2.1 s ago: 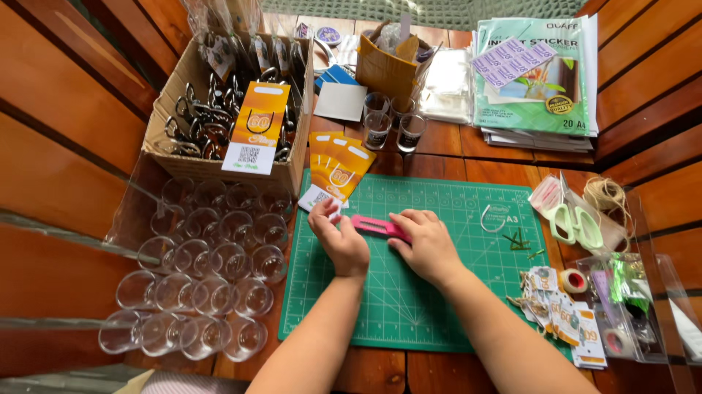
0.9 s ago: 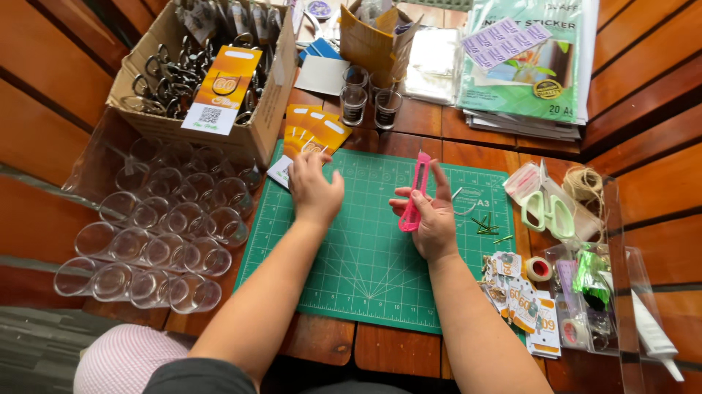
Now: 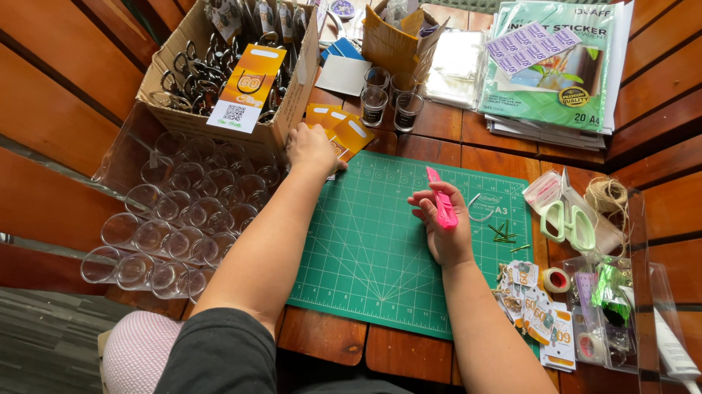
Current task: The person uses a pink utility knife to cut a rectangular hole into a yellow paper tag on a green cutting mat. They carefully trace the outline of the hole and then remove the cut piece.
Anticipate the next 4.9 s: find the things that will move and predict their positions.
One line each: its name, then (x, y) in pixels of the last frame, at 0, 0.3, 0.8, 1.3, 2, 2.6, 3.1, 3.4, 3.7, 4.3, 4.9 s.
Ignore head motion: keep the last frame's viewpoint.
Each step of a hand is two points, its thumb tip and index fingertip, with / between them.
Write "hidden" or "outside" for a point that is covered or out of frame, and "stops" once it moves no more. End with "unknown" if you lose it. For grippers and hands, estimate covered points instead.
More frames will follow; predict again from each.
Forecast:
pink utility knife: (441, 199) (443, 201) (445, 200) (445, 199) (455, 205) (438, 207) (437, 203) (437, 202) (450, 202) (476, 206) (443, 220)
yellow paper tag with QR code: (337, 149) (338, 153) (334, 152) (335, 153) (416, 207) (406, 215) stops
left hand: (347, 166)/(316, 135) (331, 147)/(326, 138) (331, 143)/(327, 136) (326, 139)/(326, 140) (398, 199)/(389, 212) (404, 232)/(387, 178) (398, 228)/(395, 196) (398, 230)/(394, 195) (398, 229)/(393, 195) (404, 242)/(390, 189) (401, 235)/(390, 191)
right hand: (423, 200)/(434, 184) (426, 200)/(435, 188) (434, 195)/(437, 187) (441, 191)/(438, 187) (425, 202)/(449, 191) (410, 210)/(429, 201) (415, 204)/(427, 196) (418, 202)/(426, 195) (425, 193)/(439, 194) (467, 196)/(461, 183) (415, 203)/(416, 190)

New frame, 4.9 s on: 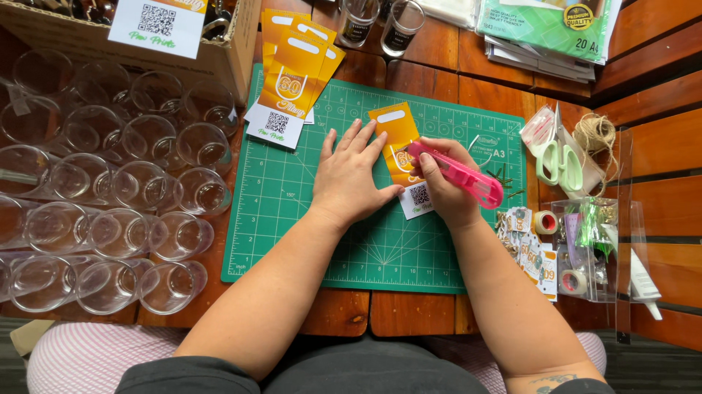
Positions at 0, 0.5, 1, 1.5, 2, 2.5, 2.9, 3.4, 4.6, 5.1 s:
pink utility knife: (456, 173) (439, 170) (438, 169) (431, 173) (429, 173) (428, 173) (427, 177) (425, 178) stops
right hand: (421, 153)/(422, 137) (409, 148)/(413, 140) (410, 148)/(412, 138) (401, 151)/(406, 144) (401, 152)/(405, 145) (400, 153)/(404, 148) (401, 155)/(405, 151) (400, 155)/(405, 153) stops

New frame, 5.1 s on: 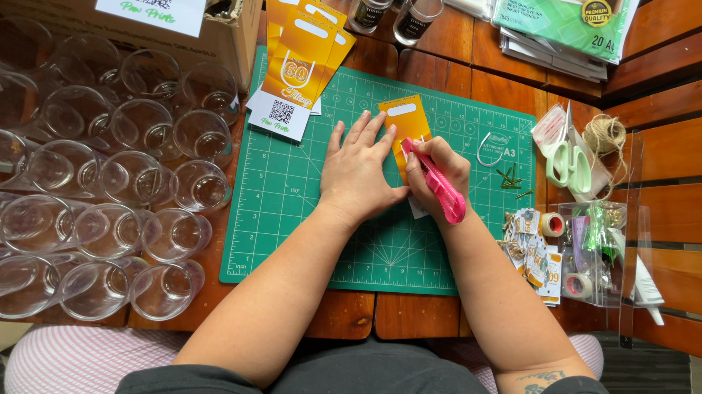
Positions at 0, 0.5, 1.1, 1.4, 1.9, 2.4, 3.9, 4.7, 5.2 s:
pink utility knife: (434, 181) (436, 182) (436, 183) (437, 183) (437, 185) (437, 186) (438, 190) stops
right hand: (411, 155)/(416, 154) (411, 156)/(415, 156) (412, 157)/(416, 157) (411, 157)/(415, 159) (412, 159)/(417, 159) (412, 162)/(417, 162) (415, 165)/(419, 165) (416, 170)/(420, 169) (416, 170)/(419, 170)

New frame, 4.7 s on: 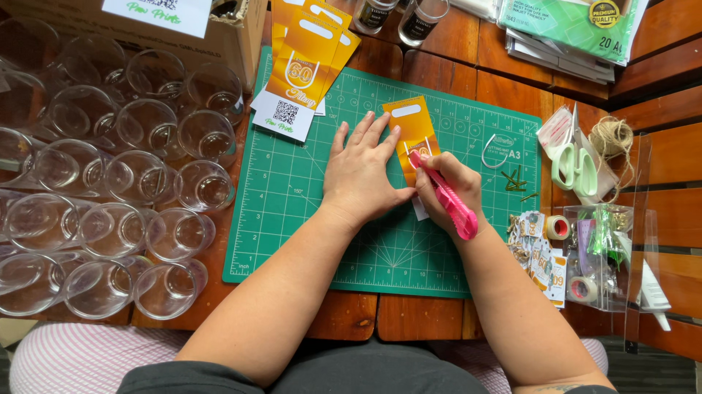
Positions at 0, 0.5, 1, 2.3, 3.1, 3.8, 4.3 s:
pink utility knife: (444, 195) (445, 196) (447, 197) (450, 199) (453, 201) (457, 199) (461, 198)
right hand: (420, 171)/(424, 170) (420, 171)/(423, 172) (420, 174)/(425, 173) (423, 176)/(426, 175) (423, 177)/(429, 178) (425, 181)/(432, 179) (428, 180)/(435, 180)

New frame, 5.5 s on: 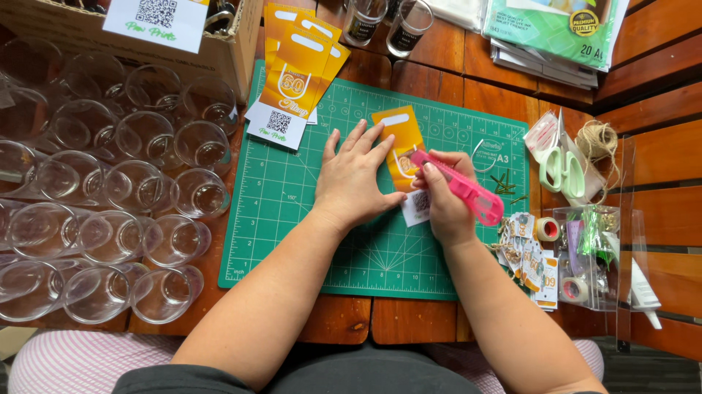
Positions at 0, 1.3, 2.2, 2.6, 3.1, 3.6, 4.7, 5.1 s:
pink utility knife: (457, 186) (428, 190) (425, 193) (424, 194) (424, 198) (424, 199) stops
right hand: (427, 163)/(432, 153) (400, 166)/(405, 159) (398, 169)/(404, 163) (398, 170)/(403, 166) (399, 172)/(403, 170) (401, 174)/(404, 173) stops

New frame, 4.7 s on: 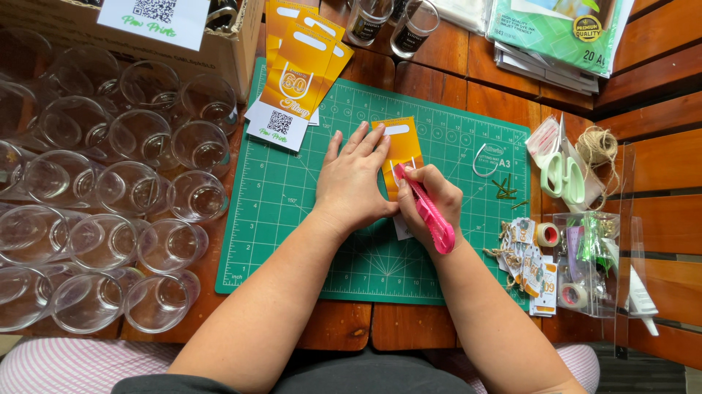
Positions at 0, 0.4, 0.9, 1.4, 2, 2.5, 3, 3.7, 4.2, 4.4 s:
pink utility knife: (426, 207) (427, 208) (428, 212) (429, 212) (430, 215) (431, 217) (432, 219) (435, 220) (441, 217) (441, 218)
right hand: (403, 180)/(408, 179) (406, 182)/(410, 180) (404, 185)/(410, 182) (405, 189)/(412, 184) (405, 190)/(411, 187) (404, 193)/(410, 190) (406, 194)/(412, 192) stops

